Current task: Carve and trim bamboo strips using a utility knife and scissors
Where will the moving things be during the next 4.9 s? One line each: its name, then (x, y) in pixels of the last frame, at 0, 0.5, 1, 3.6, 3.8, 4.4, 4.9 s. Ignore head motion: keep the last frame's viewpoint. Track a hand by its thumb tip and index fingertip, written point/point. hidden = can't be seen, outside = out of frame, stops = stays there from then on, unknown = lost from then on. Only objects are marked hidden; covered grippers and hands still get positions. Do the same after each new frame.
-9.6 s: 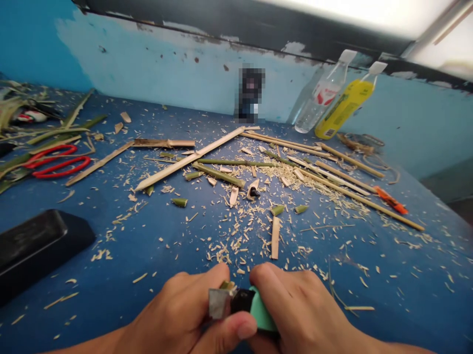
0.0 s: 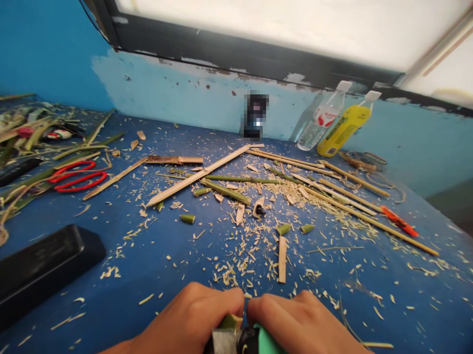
green and black utility knife: (255, 343) (271, 324) (287, 305) (277, 321) (265, 327) stops
short green-skinned bamboo strip: (228, 324) (228, 337) (209, 304) (214, 312) (233, 300) (238, 303) (239, 300)
left hand: outside/(262, 334) outside (232, 299)/(222, 308) (251, 305)/(235, 342) (250, 315)/(257, 332) (259, 334)/(242, 320) (257, 334)/(246, 314)

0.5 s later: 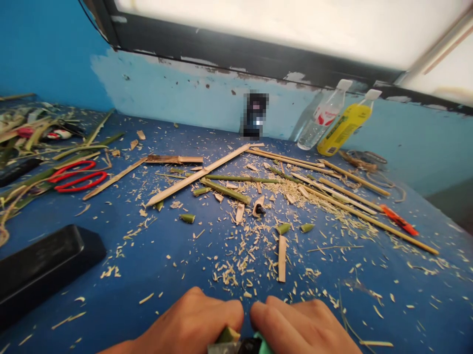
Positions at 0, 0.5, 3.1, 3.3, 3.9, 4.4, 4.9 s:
green and black utility knife: (270, 324) (286, 304) (276, 320) (264, 326) (266, 329) (264, 329) (264, 311)
short green-skinned bamboo strip: (227, 336) (208, 303) (213, 311) (232, 300) (238, 302) (238, 300) (227, 301)
left hand: outside (231, 298)/(221, 307) (250, 304)/(234, 342) (249, 315)/(256, 331) (258, 333)/(241, 320) (256, 333)/(245, 313) (251, 306)/(236, 336)

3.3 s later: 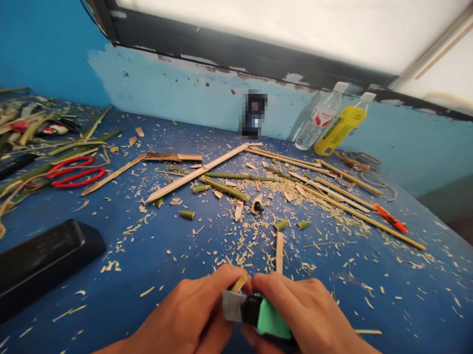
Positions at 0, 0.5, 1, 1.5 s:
green and black utility knife: (263, 316) (266, 317) (263, 317) (264, 300)
left hand: (249, 303)/(256, 319) (258, 319)/(241, 309) (257, 320)/(245, 302) (251, 296)/(236, 326)
right hand: (253, 317)/(249, 308) (261, 329)/(261, 314) (249, 331)/(251, 303) (265, 311)/(260, 273)

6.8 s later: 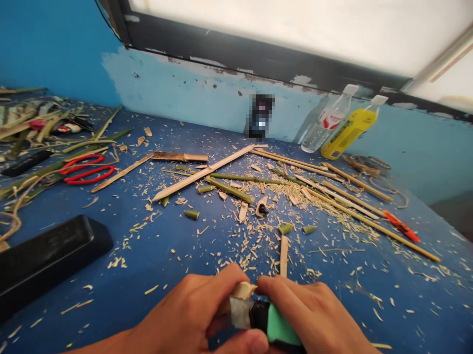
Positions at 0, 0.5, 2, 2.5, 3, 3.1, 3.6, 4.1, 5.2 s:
green and black utility knife: (270, 322) (270, 305) hidden (265, 312) (267, 310) (263, 297) (284, 293) (270, 309) (270, 315)
short green-skinned bamboo strip: (236, 294) (229, 297) hidden (231, 292) (226, 304) (220, 293) (221, 286) (232, 291) (221, 297)
left hand: (269, 333)/(243, 316) (258, 309)/(237, 321) unknown
right hand: (264, 343)/(261, 314) (268, 314)/(258, 301) unknown

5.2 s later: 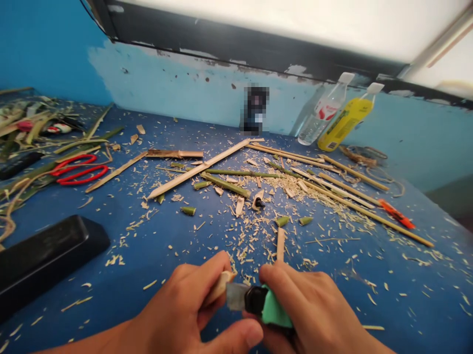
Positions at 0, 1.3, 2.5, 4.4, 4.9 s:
green and black utility knife: (265, 304) (269, 305) (267, 304) (258, 321) hidden
short green-skinned bamboo strip: (217, 289) hidden (219, 289) (232, 301) hidden
right hand: (262, 312)/(262, 295) (258, 308)/(263, 293) (259, 311)/(259, 289) (250, 341)/(259, 312) unknown

